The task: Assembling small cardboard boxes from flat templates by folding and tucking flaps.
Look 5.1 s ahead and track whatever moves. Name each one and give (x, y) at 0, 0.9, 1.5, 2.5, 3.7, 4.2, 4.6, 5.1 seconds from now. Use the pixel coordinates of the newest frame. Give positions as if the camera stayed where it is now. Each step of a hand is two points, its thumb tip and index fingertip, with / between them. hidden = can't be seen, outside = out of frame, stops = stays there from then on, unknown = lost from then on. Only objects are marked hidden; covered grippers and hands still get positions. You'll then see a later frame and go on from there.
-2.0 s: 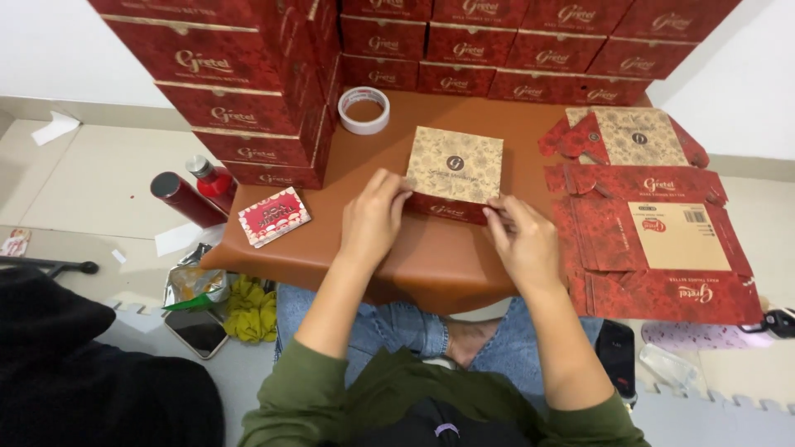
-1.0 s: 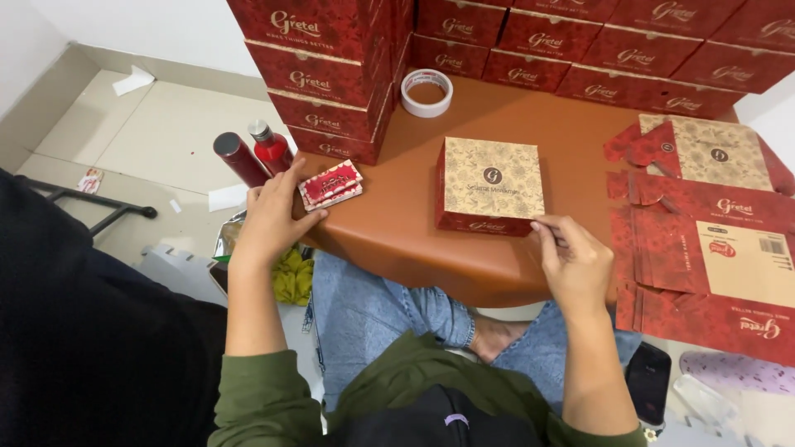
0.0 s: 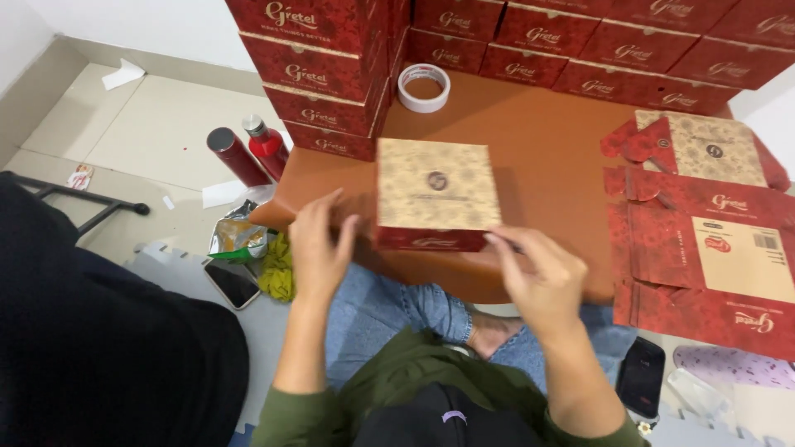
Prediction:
assembled red box with tan floral lid: (436, 192) (316, 170) (323, 173) stops
stack of red and white cards: (400, 185) (423, 176) stops
red and tan foldable box template: (712, 232) (712, 232) (712, 232) (737, 251) (592, 168) (548, 166) (534, 169) (545, 170)
left hand: (359, 220)/(342, 190) (308, 208)/(230, 182) (337, 244)/(296, 227) (542, 232)/(546, 180) (548, 322)/(568, 279) (472, 241)/(486, 234) (485, 214)/(499, 196) (478, 211)/(501, 188)
right hand: (494, 235)/(490, 234) (338, 189)/(339, 183) (617, 299)/(652, 270) (701, 346)/(718, 311) (659, 256)/(652, 252) (590, 276)/(633, 248) (575, 235)/(584, 206) (474, 256)/(484, 215)

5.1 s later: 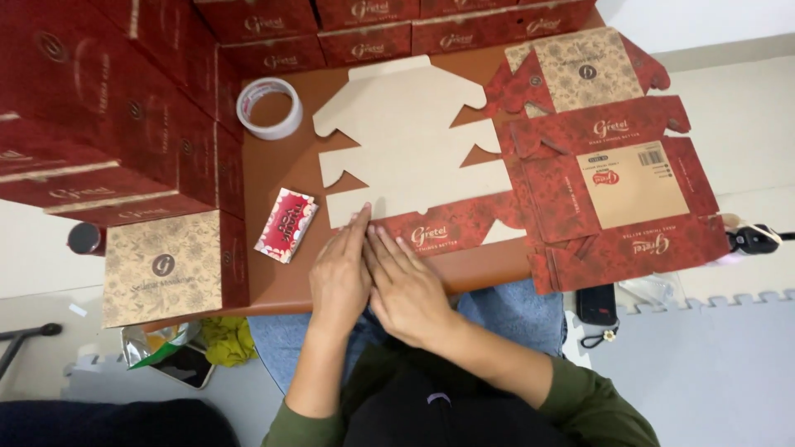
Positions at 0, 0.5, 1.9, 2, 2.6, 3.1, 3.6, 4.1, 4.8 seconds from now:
red and tan foldable box template: (412, 161) (416, 178) (412, 211) (407, 211) (413, 205) (407, 218) (408, 204) (425, 168) (396, 166)
left hand: (355, 240)/(368, 208) (424, 299)/(390, 221) (352, 242)/(329, 210) (348, 241)/(326, 208) (364, 117)/(372, 85) (426, 245)/(412, 202) (426, 233)/(442, 202) (410, 183)/(416, 184) (439, 253)/(437, 228)
right hand: (371, 288)/(363, 242) (442, 268)/(477, 208) (373, 241)/(367, 198) (414, 231)/(409, 189) (433, 276)/(444, 246) (442, 242)/(460, 199) (470, 211)/(467, 182) (511, 115)/(503, 105) (444, 104)/(424, 84)

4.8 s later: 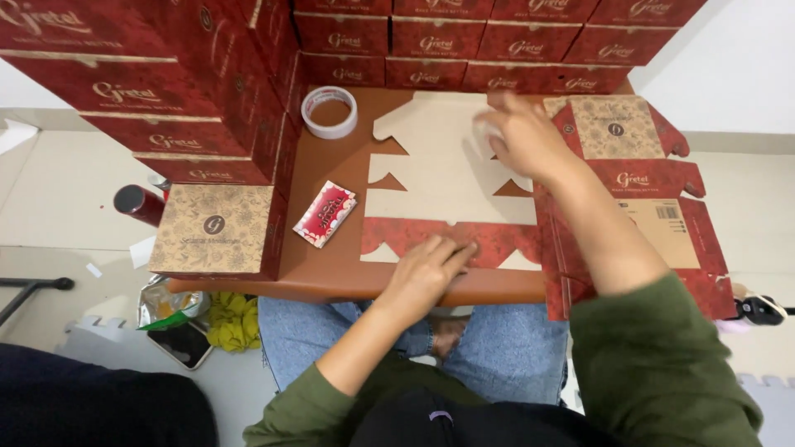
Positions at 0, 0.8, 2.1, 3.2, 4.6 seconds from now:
red and tan foldable box template: (447, 184) (455, 211) (452, 207) (453, 201) (454, 201)
left hand: (472, 267)/(475, 244) (442, 305)/(449, 298) (417, 285)/(415, 275) (419, 280)/(436, 245) (428, 164)/(423, 159)
right hand: (495, 141)/(479, 123) (505, 311)/(473, 306) (474, 298)/(505, 274) (483, 227)/(480, 206) (480, 165)/(490, 150)

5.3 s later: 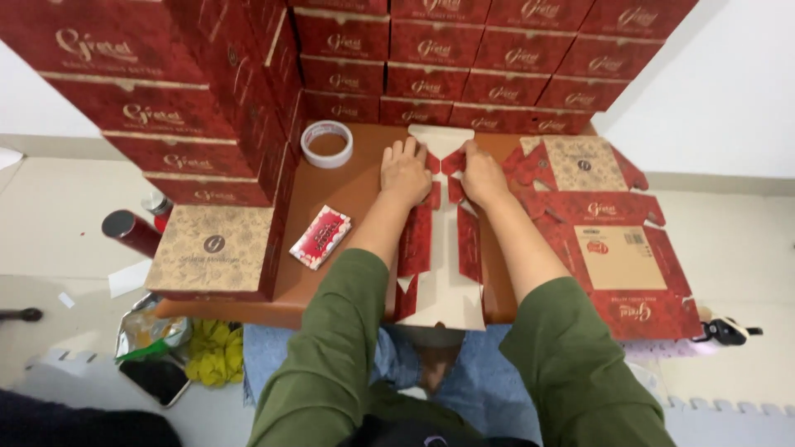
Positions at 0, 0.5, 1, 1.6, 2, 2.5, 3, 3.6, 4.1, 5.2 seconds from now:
red and tan foldable box template: (440, 226) (443, 223) (462, 237) (483, 226) (493, 231) (487, 222) (482, 222) (482, 238) (417, 237) (424, 233)
left hand: (425, 172)/(423, 148) (421, 164)/(430, 141) (400, 181)/(393, 171) (400, 211)/(389, 195) (491, 284)/(493, 267) (486, 264)/(486, 266) (488, 269)/(493, 275) (490, 314)/(495, 317) (421, 353)/(416, 315) (427, 302)/(409, 278)
right hand: (465, 178)/(464, 155) (468, 330)/(506, 296) (562, 317)/(580, 283) (595, 244)/(611, 222) (547, 338)/(553, 316) (532, 301)/(537, 301) (512, 290)/(516, 291) (595, 283)/(575, 267) (417, 328)/(420, 324) (486, 254)/(480, 220)

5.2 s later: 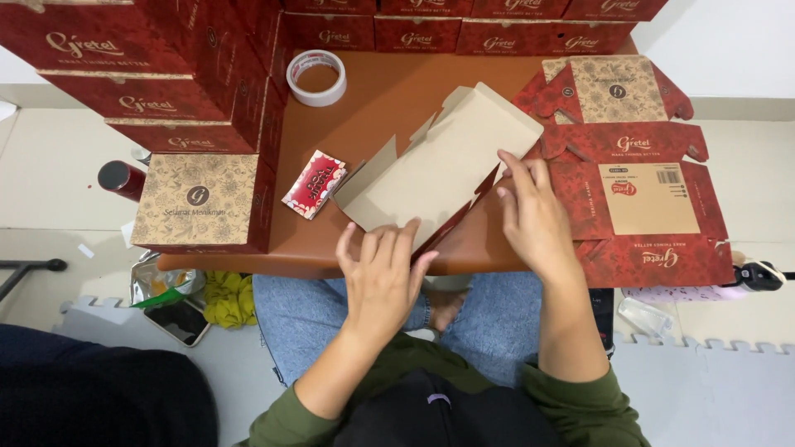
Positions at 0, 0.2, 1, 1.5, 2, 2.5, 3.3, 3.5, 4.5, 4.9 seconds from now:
red and tan foldable box template: (435, 171) (436, 168) (436, 165) (454, 182) (459, 187) (461, 185) (465, 173) stops
single red and white card: hidden hidden hidden hidden hidden hidden (321, 172) (320, 172) (452, 195) (455, 202)
left hand: (437, 247)/(417, 220) (437, 240)/(417, 242) (452, 238)/(439, 236) (411, 222)/(428, 201) (396, 208)/(401, 208) (415, 216)/(420, 215) (329, 203)/(312, 187) (321, 200)/(319, 194) (420, 177)/(391, 140) (414, 122)/(400, 110)
right hand: (504, 196)/(499, 157) (503, 192)/(498, 181) (465, 221)/(452, 217) (528, 215)/(518, 187) (485, 252)/(485, 246) (478, 248)/(479, 242) (454, 260)/(445, 249) (443, 262)/(435, 254) (475, 198)/(476, 207) (474, 214)/(475, 214)

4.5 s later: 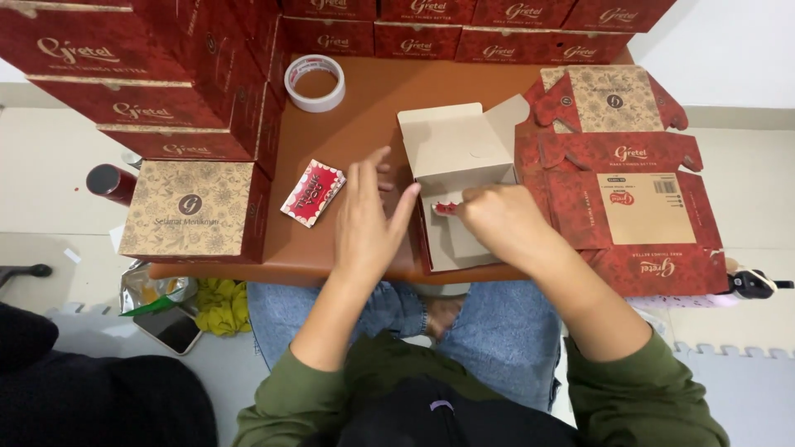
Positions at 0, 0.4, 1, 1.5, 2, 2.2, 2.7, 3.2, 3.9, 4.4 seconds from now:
red and tan foldable box template: (462, 184) (464, 180) (475, 168) (474, 206) (468, 208) (469, 208) (467, 205) (466, 206) (462, 207) (186, 199)
single red and white card: (447, 207) (450, 213) (463, 209) (463, 209) hidden hidden hidden hidden hidden hidden
left hand: (416, 189)/(386, 151) (409, 133)/(395, 120) (402, 141)/(397, 112) (416, 205)/(421, 167) (415, 230)/(416, 181) (407, 227)/(420, 192) (426, 252)/(426, 226) (419, 247)/(423, 245) (415, 258)/(402, 218) (153, 260)/(102, 235)
right hand: (470, 209)/(471, 218) (469, 225)/(470, 225) (559, 126)/(573, 82) (537, 212)/(543, 172) (526, 242)/(521, 193) (533, 235)/(527, 197) (525, 249)/(526, 228) (525, 254)/(519, 249) (504, 259)/(509, 253) (266, 272)/(254, 256)

